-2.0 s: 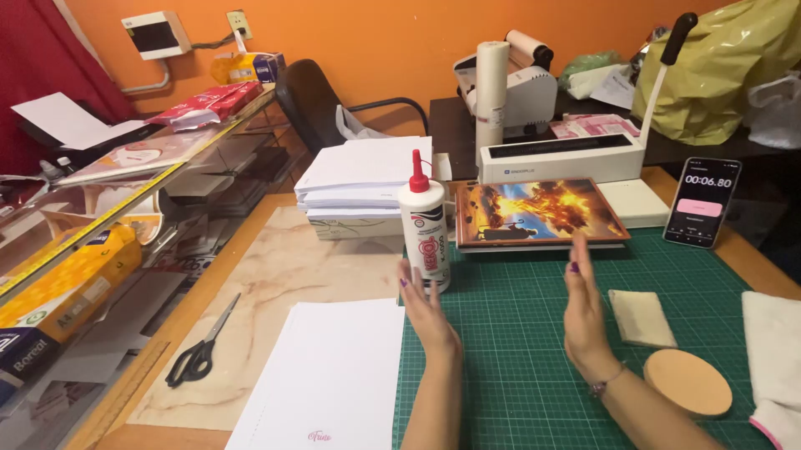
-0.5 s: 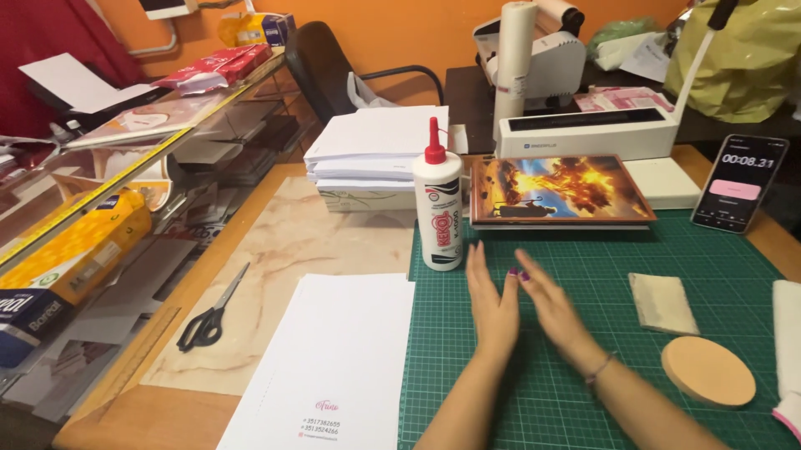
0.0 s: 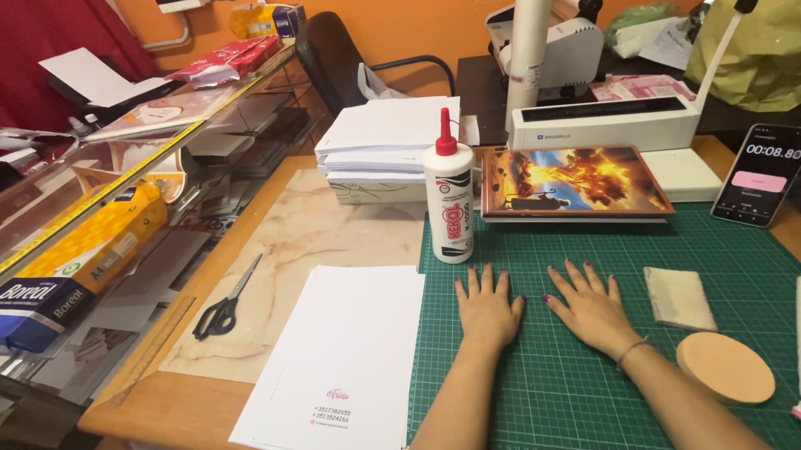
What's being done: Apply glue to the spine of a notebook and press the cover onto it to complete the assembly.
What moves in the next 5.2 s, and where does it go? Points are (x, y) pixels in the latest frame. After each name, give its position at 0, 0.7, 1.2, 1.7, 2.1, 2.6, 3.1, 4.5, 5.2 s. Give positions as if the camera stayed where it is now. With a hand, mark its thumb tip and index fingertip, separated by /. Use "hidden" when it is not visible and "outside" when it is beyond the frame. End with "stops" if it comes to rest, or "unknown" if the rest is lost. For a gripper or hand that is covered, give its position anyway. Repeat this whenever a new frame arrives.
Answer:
illustrated notebook cover with grey inside: (572, 183) (572, 183) (572, 183) (572, 184) (582, 192) (623, 158) (618, 298) (535, 329) (546, 325)
round tan disc: (726, 366) (726, 366) (726, 366) (726, 366) (726, 366) (726, 366) (726, 366) (726, 366) (707, 327)
beige rectangular pad: (678, 299) (678, 299) (678, 299) (678, 299) (678, 299) (678, 299) hidden (685, 266) (686, 263)
left hand: (523, 300)/(506, 275) (494, 288)/(484, 268) (466, 236)/(421, 213) (471, 217)/(423, 185) (478, 216)/(431, 196) (578, 252)/(531, 227) (536, 277)/(517, 246) (586, 379)/(591, 363) (602, 359)/(578, 305)
right hand: (548, 300)/(548, 273) (549, 305)/(549, 282) (511, 280)/(509, 269) (597, 232)/(595, 201) (626, 234)/(607, 218) (695, 238)/(709, 218) (574, 372)/(608, 332) (690, 248)/(700, 223) (715, 349)/(671, 301)

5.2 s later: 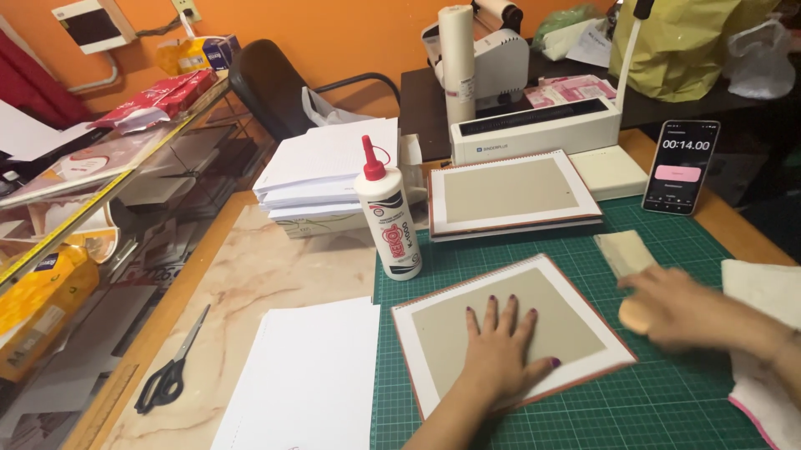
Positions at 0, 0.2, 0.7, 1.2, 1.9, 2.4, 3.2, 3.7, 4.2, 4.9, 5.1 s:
illustrated notebook cover with grey inside: (503, 335) (512, 342) (515, 342) (515, 344) (513, 345) (522, 338) stops
round tan disc: (648, 315) (651, 307) (656, 290) (642, 199) (593, 163) stops
left hand: (559, 361)/(534, 308) (562, 369)/(542, 315) (564, 376)/(545, 321) (563, 377)/(545, 321) (562, 382)/(547, 325) (566, 375)/(551, 319) (554, 377)/(547, 319) (400, 349)/(388, 315) (362, 343)/(344, 316) (353, 327)/(341, 308) (352, 327)/(342, 306)
right hand: (663, 331)/(619, 290) (656, 324)/(634, 302) (654, 304)/(646, 282) (659, 201)/(653, 190) (594, 185)/(597, 178) (549, 298)/(538, 285) (561, 324)/(542, 296) (443, 333)/(429, 312) (379, 326)/(365, 290) (371, 320)/(355, 285) (375, 317)/(361, 277)

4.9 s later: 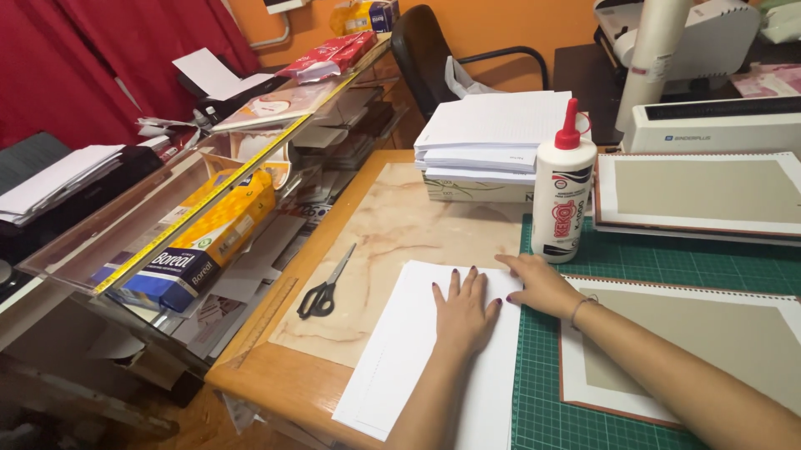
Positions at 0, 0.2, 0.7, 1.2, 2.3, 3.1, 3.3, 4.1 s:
white hole-punched sheet: hidden hidden hidden hidden (496, 335) (529, 334) (599, 343) (705, 347)
left hand: (498, 298)/(484, 277) (498, 297)/(485, 276) (470, 288)/(480, 249) (444, 277)/(451, 278) (454, 267)/(460, 267) (458, 259)/(465, 257) (472, 271)/(473, 272) (581, 328)/(578, 298)
right hand: (509, 297)/(496, 258) (509, 295)/(500, 253) (497, 276)/(485, 243) (515, 275)/(494, 253) (502, 274)/(497, 273) (595, 283)/(592, 284) (723, 324)/(718, 312) outside

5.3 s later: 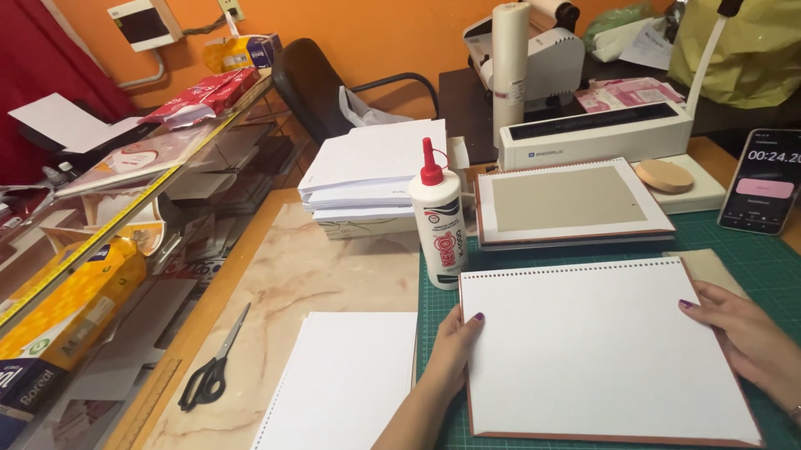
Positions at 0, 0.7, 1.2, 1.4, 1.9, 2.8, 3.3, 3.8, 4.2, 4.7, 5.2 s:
illustrated notebook cover with grey inside: (595, 349) (590, 347) (588, 348) (588, 349) (587, 348) (590, 355) (590, 355) (595, 358) (599, 373) (581, 388) (581, 388)
white hole-punched sheet: (595, 347) (590, 346) (587, 348) (587, 349) (587, 348) (590, 355) (590, 355) (595, 358) (606, 369) (629, 318) (584, 242)
left hand: (481, 318)/(483, 300) (478, 318)/(482, 300) (477, 321)/(481, 302) (476, 320)/(481, 304) (477, 320)/(480, 302) (477, 323)/(480, 313) (478, 325)/(481, 311) (467, 315)/(467, 298) (469, 318)/(467, 295) (473, 325)/(476, 300) (476, 332)/(478, 312)
right hand: (680, 308)/(668, 283) (686, 311)/(673, 291) (682, 313)/(668, 288) (681, 314)/(666, 289) (680, 312)/(665, 288) (669, 319)/(662, 299) (669, 318)/(660, 297) (671, 320)/(659, 300) (676, 319)/(681, 303) (711, 271)/(714, 272) (649, 205)/(657, 190)

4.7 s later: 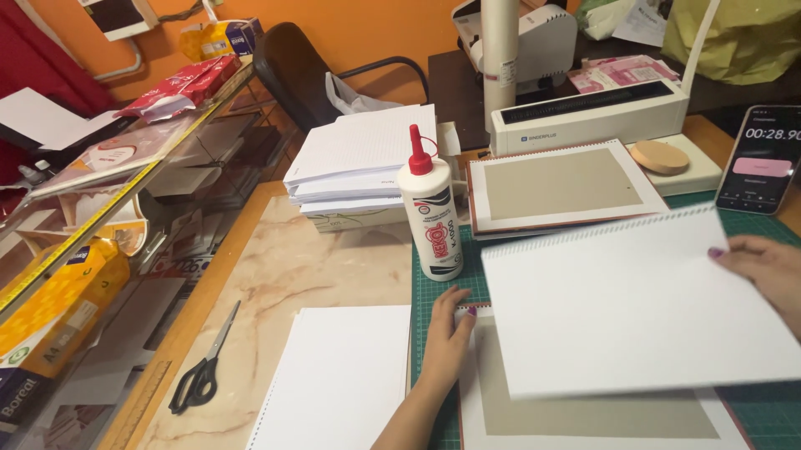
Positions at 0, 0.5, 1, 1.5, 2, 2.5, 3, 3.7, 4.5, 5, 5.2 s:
white glue bottle with red nozzle: (431, 217) (431, 217) (431, 217) (428, 220) (444, 221) (464, 241) (461, 238) (439, 240) (444, 220) (504, 206) (542, 189)
white hole-punched sheet: (626, 304) (579, 227) (569, 225) (571, 221) (568, 207) stops
left hand: (468, 317)/(471, 292) (471, 324)/(472, 303) (444, 274)/(402, 251) (453, 225)/(401, 194) (466, 246)/(423, 200) (474, 269)/(438, 220) (474, 267)/(440, 219) (462, 266)/(418, 223) (466, 225)/(509, 231) (483, 209)/(549, 216) (512, 275)/(551, 265)
right hand: (708, 254)/(711, 255) (645, 188)/(653, 172) (630, 185)/(648, 161) (572, 269)/(552, 238) (554, 245)/(537, 231) (495, 211)/(486, 194) (484, 200)/(478, 196) (516, 186)/(503, 199) (499, 244)/(465, 191) (498, 258)/(492, 192) (525, 230)/(525, 178)

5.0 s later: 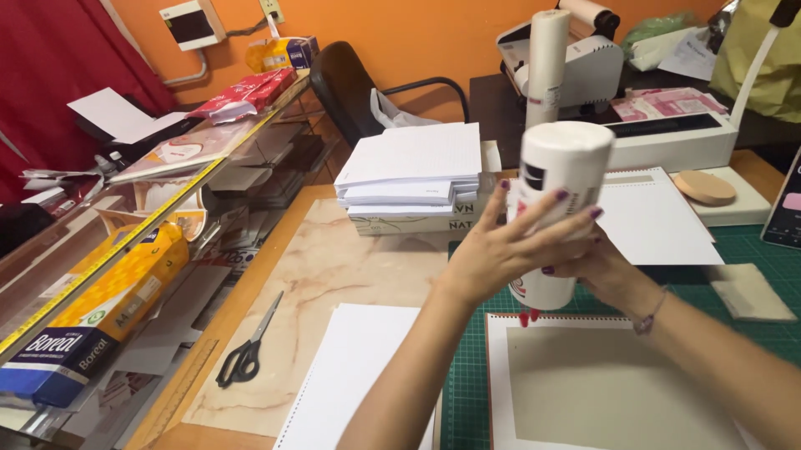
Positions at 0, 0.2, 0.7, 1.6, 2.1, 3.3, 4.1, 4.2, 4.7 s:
white glue bottle with red nozzle: (556, 219) (591, 207) (563, 222) (536, 238) (539, 238) (552, 238) (581, 238) (585, 237) (601, 238)
left hand: (530, 222)/(598, 232) (554, 288)/(595, 280) (622, 445)/(661, 424) outside/(664, 424) outside/(666, 425) (629, 449)/(662, 426) (626, 443)/(661, 423) stops
right hand: (542, 270)/(538, 207) (569, 246)/(571, 197) (549, 247)/(549, 211) (529, 262)/(522, 229) (532, 261)/(527, 230) (543, 262)/(539, 230) (571, 262)/(569, 227) (573, 262)/(572, 226) (590, 261)/(588, 226)

